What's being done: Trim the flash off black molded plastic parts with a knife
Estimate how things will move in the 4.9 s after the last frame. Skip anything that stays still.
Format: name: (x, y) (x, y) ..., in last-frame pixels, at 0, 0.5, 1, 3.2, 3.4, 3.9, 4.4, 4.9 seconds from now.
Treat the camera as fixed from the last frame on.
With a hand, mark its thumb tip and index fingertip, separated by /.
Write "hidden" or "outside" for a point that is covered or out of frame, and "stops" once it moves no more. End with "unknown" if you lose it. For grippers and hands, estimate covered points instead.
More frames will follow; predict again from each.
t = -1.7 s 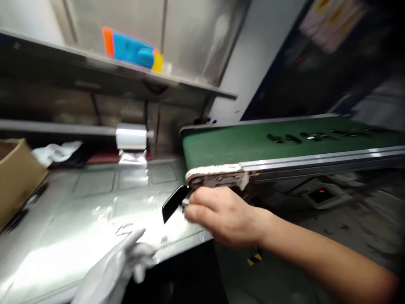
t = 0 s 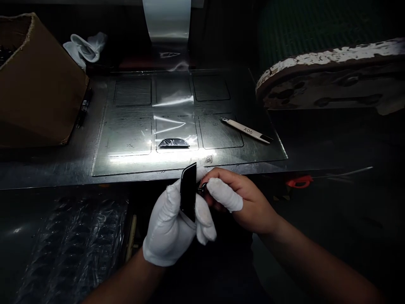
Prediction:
black molded plastic part: (189, 193) (191, 195) (200, 201) hidden (175, 187) (187, 207) (183, 208) (185, 204)
beige utility knife marked A06: (247, 131) (247, 131) (247, 131) (246, 123) (241, 134) (206, 197) (199, 199) (200, 201)
left hand: (172, 182)/(212, 200) (163, 183)/(205, 178) (196, 198)/(207, 181) unknown
right hand: (207, 184)/(204, 196) (212, 196)/(201, 183) (214, 191)/(204, 176) (259, 137)/(241, 121) (243, 150)/(227, 135) (203, 249)/(197, 204) (206, 234)/(196, 202) (203, 229)/(204, 206)

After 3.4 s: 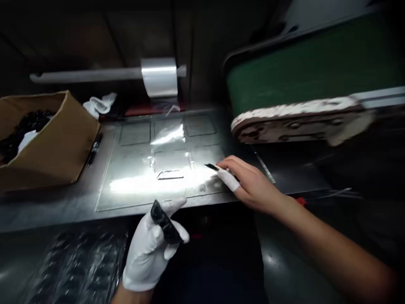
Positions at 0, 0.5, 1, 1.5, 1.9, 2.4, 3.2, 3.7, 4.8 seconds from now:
black molded plastic part: (166, 223) (175, 242) (173, 243) (175, 240) (187, 232) (203, 237) (194, 244) (182, 237) (175, 227)
beige utility knife marked A06: (218, 171) (193, 231) (190, 232) (192, 234) (203, 236) (217, 215) (206, 218) (198, 224) (197, 231)
left hand: (160, 226)/(171, 206) (166, 246)/(183, 224) (164, 246)/(183, 224) (170, 239)/(184, 223) (185, 233)/(195, 218) (205, 240)/(209, 224) (199, 243)/(202, 231) (184, 237)/(192, 218) (178, 228)/(181, 212)
right hand: (227, 180)/(211, 169) (191, 287)/(188, 238) (200, 270)/(189, 236) (197, 265)/(196, 239) (201, 271)/(208, 245) (230, 219)/(209, 204) (220, 214)/(203, 210) (218, 225)/(203, 225) (215, 230)/(199, 229)

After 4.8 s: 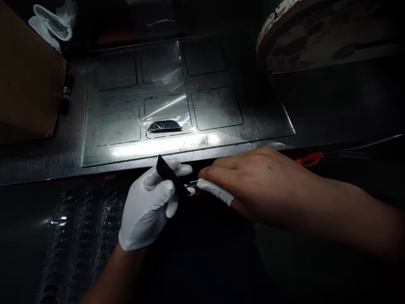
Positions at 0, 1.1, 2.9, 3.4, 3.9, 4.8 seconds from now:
black molded plastic part: (172, 177) (166, 175) (201, 180) hidden hidden (158, 173)
beige utility knife marked A06: (199, 182) (201, 175) (260, 112) stops
red air blow gun: (310, 159) (310, 159) (247, 197) (292, 199) (375, 202) (305, 159)
left hand: (175, 176)/(179, 162) (179, 177)/(171, 161) (200, 172)/(199, 170) unknown
right hand: (222, 180)/(202, 180) (223, 176)/(204, 173) (246, 212)/(242, 205) unknown

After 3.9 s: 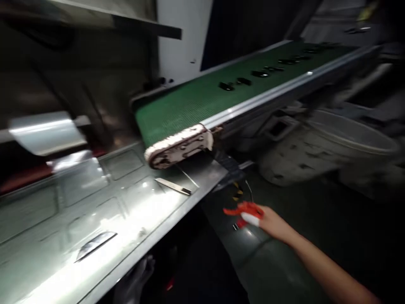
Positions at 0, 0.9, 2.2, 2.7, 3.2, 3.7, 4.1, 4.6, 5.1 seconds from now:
black molded plastic part: hidden outside (106, 220) stops
black molded plastic part: (96, 246) (96, 246) (96, 246) (96, 246) (96, 246) (96, 246) (96, 246) (107, 234) outside
beige utility knife marked A06: (173, 186) (173, 186) hidden (172, 187) (119, 210) (98, 224) (129, 208) (158, 188) (168, 186)
red air blow gun: (248, 211) (223, 194) stops
right hand: (240, 206)/(240, 203) outside (110, 218)/(109, 216) (185, 190)/(170, 184) (137, 204)/(113, 208) (116, 212)/(92, 224) (148, 196)/(127, 207) (177, 192)/(157, 187) (149, 238)/(140, 236)

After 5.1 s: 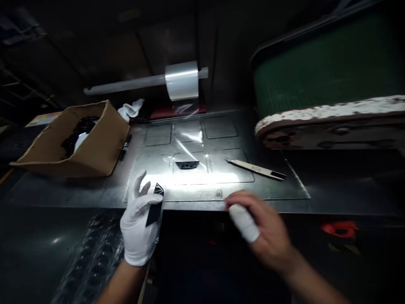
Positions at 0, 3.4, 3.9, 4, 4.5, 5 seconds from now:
black molded plastic part: outside outside outside outside (209, 205) (193, 223)
right hand: (228, 204)/(220, 196) outside unknown

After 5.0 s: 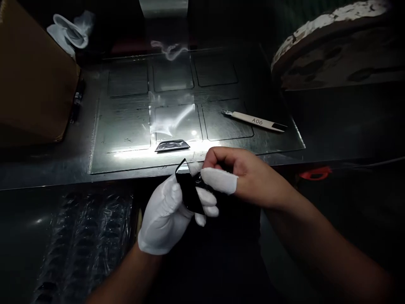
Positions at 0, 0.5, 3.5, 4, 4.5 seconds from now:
black molded plastic part: (189, 187) (199, 195) (143, 207) (165, 199) (187, 192)
beige utility knife marked A06: (255, 122) (255, 122) (244, 119) (252, 136) (227, 166)
left hand: (177, 180)/(199, 168) (190, 189)/(211, 174) (141, 206)/(155, 187) (162, 198)/(169, 182) (184, 195)/(198, 170)
right hand: (197, 178)/(212, 179) (211, 182)/(209, 186) (258, 126)/(241, 110) (253, 136)/(243, 129) (253, 182)/(228, 171)

